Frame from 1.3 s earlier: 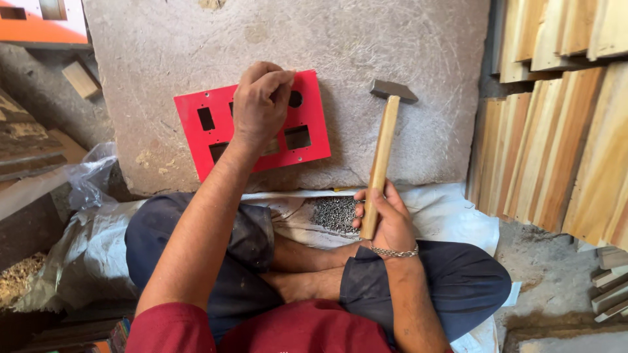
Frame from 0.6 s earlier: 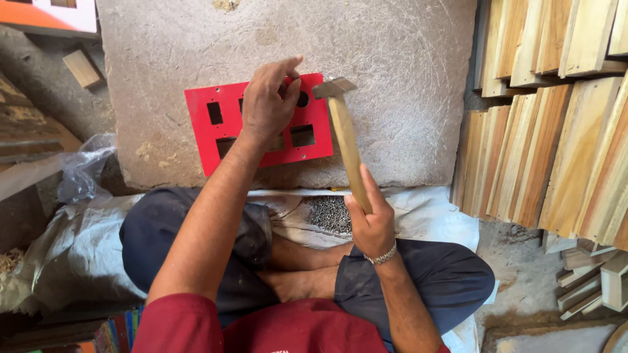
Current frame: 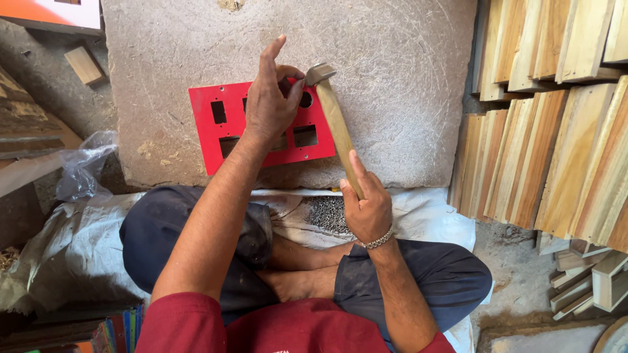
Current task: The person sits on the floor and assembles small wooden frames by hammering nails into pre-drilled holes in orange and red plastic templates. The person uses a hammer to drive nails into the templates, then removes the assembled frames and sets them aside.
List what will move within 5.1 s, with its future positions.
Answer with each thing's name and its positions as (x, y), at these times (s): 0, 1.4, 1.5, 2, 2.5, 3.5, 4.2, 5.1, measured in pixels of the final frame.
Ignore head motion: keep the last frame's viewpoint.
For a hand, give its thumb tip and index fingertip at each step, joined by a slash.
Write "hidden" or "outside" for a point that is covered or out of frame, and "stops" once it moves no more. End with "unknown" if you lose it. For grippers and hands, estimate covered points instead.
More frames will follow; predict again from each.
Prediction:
wooden-handled hammer: (336, 122) (575, 216) (365, 133) (350, 115) (390, 156) (387, 166) (388, 161) (358, 159)
left hand: (300, 82)/(279, 38) (278, 86)/(264, 38) (280, 87)/(267, 42) (278, 83)/(269, 44) (330, 179)/(330, 170) (317, 206)/(313, 208) (215, 96)/(215, 89) (222, 97)/(222, 95)
right hand: (345, 181)/(356, 150) (380, 198)/(387, 187) (347, 182)/(355, 159) (350, 182)/(364, 157) (380, 197)/(395, 172) (378, 195)/(393, 170) (378, 193)/(392, 168) (347, 211)/(367, 183)

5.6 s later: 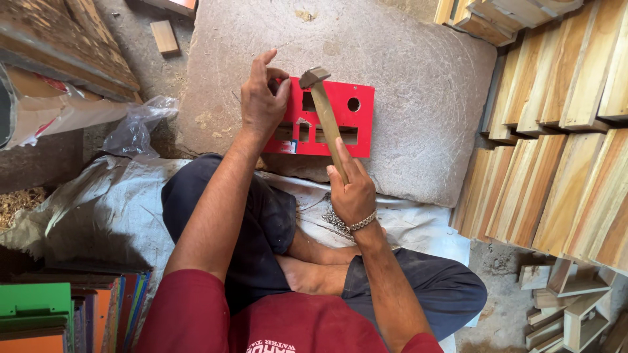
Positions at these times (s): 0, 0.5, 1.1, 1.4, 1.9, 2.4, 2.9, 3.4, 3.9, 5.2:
wooden-handled hammer: (328, 120) (321, 112) (330, 109) (552, 190) (351, 111) (356, 214) (350, 204) (353, 220) (387, 188) (378, 226)
wooden frame with red cut-out faceplate: (318, 117) (318, 117) (318, 117) (318, 117) (318, 117) (318, 117) (312, 124) (346, 146) (341, 137) (356, 146)
left hand: (286, 79)/(272, 50) (285, 79)/(261, 41) (284, 78)/(255, 38) (269, 89)/(252, 44) (268, 88)/(258, 53) (276, 68)/(280, 42) (300, 121)/(273, 97) (330, 150)/(337, 113) (336, 154)/(330, 115) (349, 159)/(332, 100)
right hand: (330, 167)/(340, 137) (325, 161)/(333, 130) (332, 161)/(344, 131) (370, 178)/(375, 169) (330, 155)/(340, 132) (343, 247)/(363, 220) (342, 233)/(356, 203) (347, 242)/(363, 212) (382, 242)/(400, 219) (365, 244)/(383, 221)

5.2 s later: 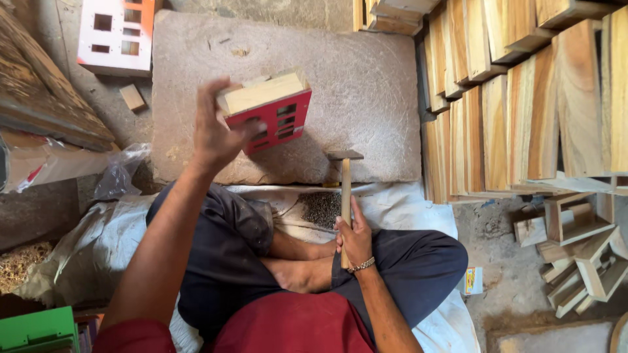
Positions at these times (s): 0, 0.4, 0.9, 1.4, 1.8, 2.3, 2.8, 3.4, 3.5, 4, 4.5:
wooden-handled hammer: (346, 201) (351, 183) (330, 131) (352, 129) (344, 136) (338, 113) (363, 187) (351, 179) stops
wooden frame with red cut-out faceplate: (269, 112) (273, 112) (271, 111) (274, 108) (276, 105) (269, 100) (263, 109) (250, 135) stops
left hand: (268, 125)/(234, 78) (294, 120)/(267, 83) (295, 125)/(269, 88) (295, 125)/(269, 84) (296, 123)/(270, 82) (285, 112)/(263, 71) (239, 95)/(235, 99) (305, 209)/(307, 203) (318, 217)/(319, 212) (316, 218)/(316, 218) (319, 191)/(316, 192)
right hand: (338, 219)/(352, 197) (344, 217)/(361, 191) (334, 180)/(345, 154) (338, 180)/(351, 157) (338, 185)/(353, 158) (348, 174)/(358, 140) (355, 207)/(368, 182) (347, 196)/(357, 178) (347, 196)/(357, 178) (346, 190)/(356, 173) (346, 190)/(356, 173)

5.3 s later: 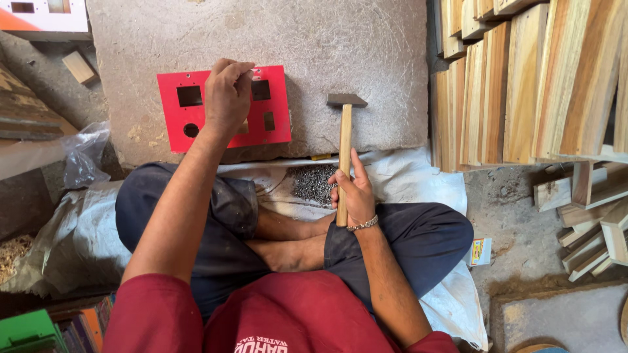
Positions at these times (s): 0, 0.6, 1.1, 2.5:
wooden-handled hammer: (344, 152) (344, 149) (328, 138) (289, 104)
left hand: (249, 73)/(251, 67) (258, 71)/(258, 68) (259, 71)/(259, 72) (260, 74)/(229, 40)
right hand: (338, 172)/(351, 149) (341, 171)/(350, 149) (321, 180)/(337, 151) (302, 148)/(302, 116)

